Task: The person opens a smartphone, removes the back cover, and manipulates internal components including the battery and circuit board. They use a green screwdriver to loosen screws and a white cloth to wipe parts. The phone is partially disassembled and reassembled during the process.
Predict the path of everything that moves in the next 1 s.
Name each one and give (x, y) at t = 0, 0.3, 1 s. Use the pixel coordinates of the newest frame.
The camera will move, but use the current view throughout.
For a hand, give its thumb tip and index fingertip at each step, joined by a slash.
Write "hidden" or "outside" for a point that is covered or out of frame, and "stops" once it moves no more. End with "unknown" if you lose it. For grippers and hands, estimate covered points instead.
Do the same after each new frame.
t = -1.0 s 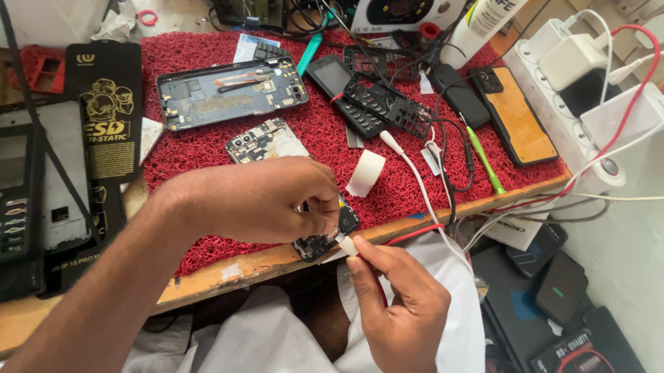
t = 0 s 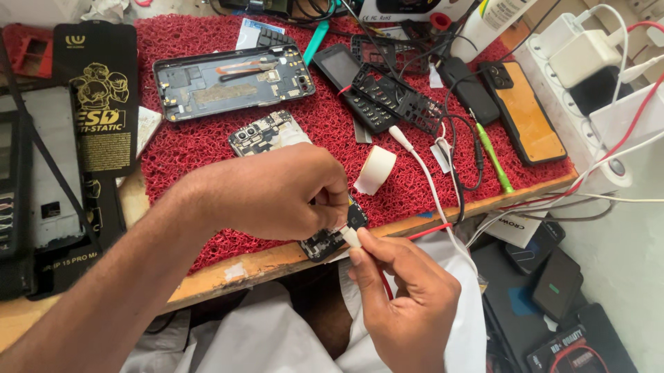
red charging cable with white plug: (351, 237) (349, 234) (340, 227)
left hand: (327, 225)/(334, 223) (325, 220)/(333, 218) (326, 215)/(330, 208)
right hand: (356, 252)/(362, 231) (352, 249)/(357, 230) (342, 244)/(348, 225)

